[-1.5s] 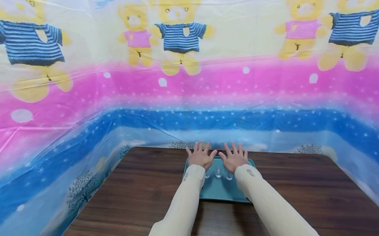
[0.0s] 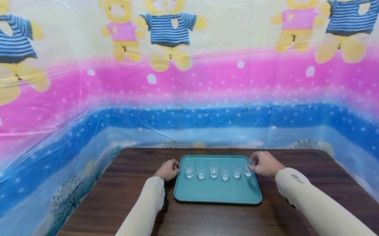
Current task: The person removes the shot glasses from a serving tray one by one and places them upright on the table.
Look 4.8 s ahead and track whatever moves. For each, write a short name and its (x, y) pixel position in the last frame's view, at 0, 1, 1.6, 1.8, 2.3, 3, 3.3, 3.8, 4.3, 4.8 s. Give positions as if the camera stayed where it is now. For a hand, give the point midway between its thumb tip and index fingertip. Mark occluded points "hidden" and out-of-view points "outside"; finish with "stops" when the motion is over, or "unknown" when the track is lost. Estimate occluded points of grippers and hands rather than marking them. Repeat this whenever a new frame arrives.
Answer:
clear shot glass: (249, 169) (254, 155) stops
clear shot glass: (237, 172) (237, 172) (237, 172) (237, 172) (237, 172) (239, 168) (249, 160) (259, 163) stops
right hand: (242, 161) (250, 151) (252, 151) (252, 151) (236, 162) (233, 161) (244, 156) (253, 157) (253, 157) (238, 157)

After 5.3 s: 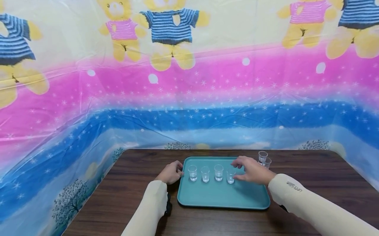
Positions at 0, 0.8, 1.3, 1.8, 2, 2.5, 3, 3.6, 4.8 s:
clear shot glass: (230, 176) (233, 174) (244, 173) (264, 169) (267, 171) (270, 172) stops
right hand: (227, 169) (227, 169) (236, 167) (254, 165) (258, 165) (261, 165) (252, 162) (230, 163) (218, 166)

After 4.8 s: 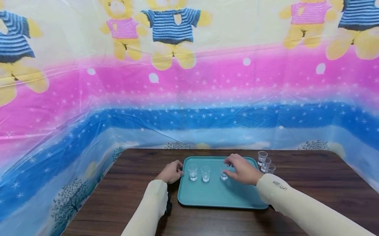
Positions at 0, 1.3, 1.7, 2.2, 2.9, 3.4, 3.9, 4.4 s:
clear shot glass: (224, 172) (269, 174) (272, 178) stops
clear shot glass: (205, 174) (205, 174) (205, 174) (205, 174) (205, 174) (205, 174) (207, 173) (226, 170)
right hand: (218, 166) (261, 167) (264, 172) (255, 165) (226, 162) (205, 166) (201, 168) (219, 166)

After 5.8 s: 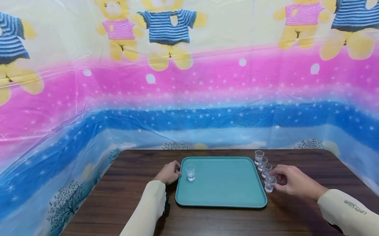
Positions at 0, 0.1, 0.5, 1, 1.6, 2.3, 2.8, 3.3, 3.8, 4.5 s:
clear shot glass: (191, 173) (191, 173) (191, 173) (191, 173) (191, 173) (191, 173) (192, 173) (208, 176) (241, 182) (270, 188)
right hand: (263, 177) (264, 178) (263, 177) (246, 168) (217, 167) (188, 168) (184, 167) (201, 168) (233, 174) (260, 181)

